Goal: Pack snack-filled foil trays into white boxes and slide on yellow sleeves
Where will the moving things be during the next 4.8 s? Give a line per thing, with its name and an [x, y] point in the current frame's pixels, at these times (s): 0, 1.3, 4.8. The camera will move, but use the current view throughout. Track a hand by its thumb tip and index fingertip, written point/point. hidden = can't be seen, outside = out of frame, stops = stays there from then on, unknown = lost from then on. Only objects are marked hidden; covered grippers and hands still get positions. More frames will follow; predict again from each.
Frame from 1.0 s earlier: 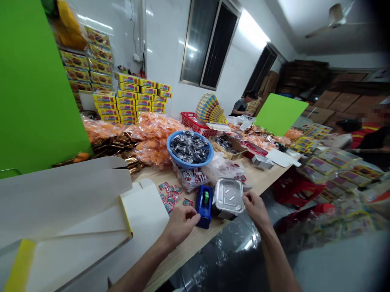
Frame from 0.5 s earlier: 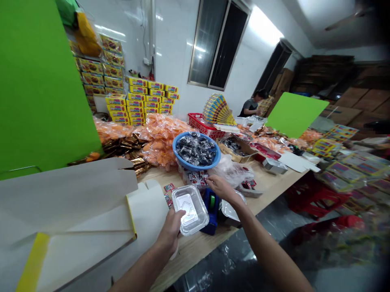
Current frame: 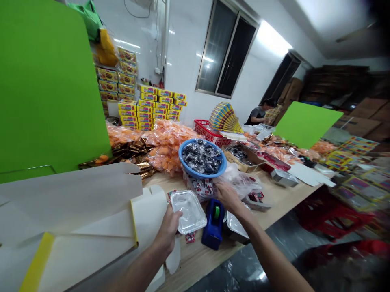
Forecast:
aluminium foil tray: [188, 211] [115, 224] [103, 241]
left hand: [184, 213]/[182, 198] [90, 223]/[98, 214] [92, 167]/[93, 171]
right hand: [219, 190]/[215, 191] [195, 230]/[186, 226] [146, 158]/[148, 151]

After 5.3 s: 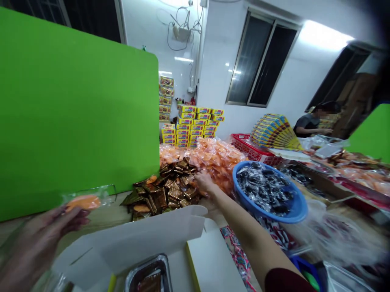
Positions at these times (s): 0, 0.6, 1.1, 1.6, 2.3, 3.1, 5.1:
yellow printed box with white inside: [149, 255] [149, 255] [149, 255] [149, 255] [158, 287] [153, 275] [155, 281]
orange snack in clear wrapper: [140, 226] outside outside outside outside hidden hidden
orange snack in clear wrapper: hidden [201, 275] outside outside outside hidden hidden
right hand: [197, 182]/[195, 180] outside outside outside [194, 287]/[190, 289] outside/[181, 257] outside/[188, 270]

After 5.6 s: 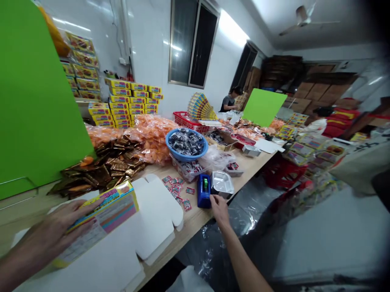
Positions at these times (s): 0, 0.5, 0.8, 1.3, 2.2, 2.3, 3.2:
yellow printed box with white inside: [101, 221] [101, 220] [105, 216] [112, 210] [76, 228] outside hidden
left hand: [90, 215]/[104, 198] [92, 215]/[105, 196] [92, 216]/[109, 198] [94, 229]/[106, 207] [59, 244]/[63, 227] outside unknown
right hand: [212, 195]/[210, 197] [207, 198]/[206, 200] [206, 205]/[208, 210] [94, 222]/[98, 232] [99, 266]/[105, 255] [89, 275]/[95, 265] outside

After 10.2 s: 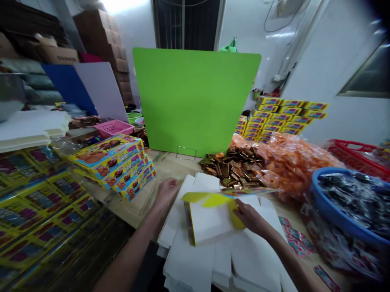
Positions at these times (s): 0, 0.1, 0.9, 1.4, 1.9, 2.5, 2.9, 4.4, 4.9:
yellow printed box with white inside: [213, 216] [220, 208] [220, 203] [220, 200] stops
aluminium foil tray: hidden hidden outside outside outside outside outside [333, 252] [335, 255]
thin wrapped chopsticks: hidden hidden [219, 204] [245, 226] [242, 223] [266, 215] stops
small red and blue sachet: hidden hidden hidden hidden hidden [353, 248] [345, 259] stops
left hand: [179, 186]/[178, 183] [161, 190]/[161, 188] [202, 194]/[203, 195] [222, 212]/[221, 220] [221, 212]/[220, 216] [266, 242]/[257, 245] outside [330, 248]/[325, 239] [333, 250]/[325, 240]
right hand: [231, 207]/[231, 207] [245, 215]/[243, 216] [246, 215]/[246, 220] [260, 220]/[255, 230] [321, 266]/[311, 266] [349, 254]/[339, 242] outside outside/[378, 260] unknown

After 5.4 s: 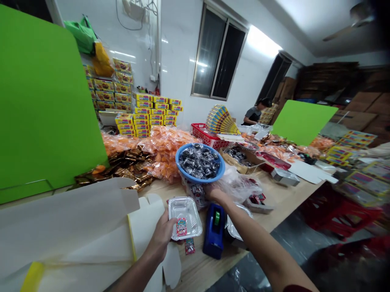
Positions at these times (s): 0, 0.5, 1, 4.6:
aluminium foil tray: [185, 217] [184, 210] [175, 206] hidden
left hand: [180, 217]/[181, 209] [179, 211]/[181, 202] [169, 208]/[172, 198] [83, 192]/[96, 188]
right hand: [206, 195]/[202, 188] [189, 182]/[186, 177] [184, 179]/[182, 173] [151, 166]/[149, 165]

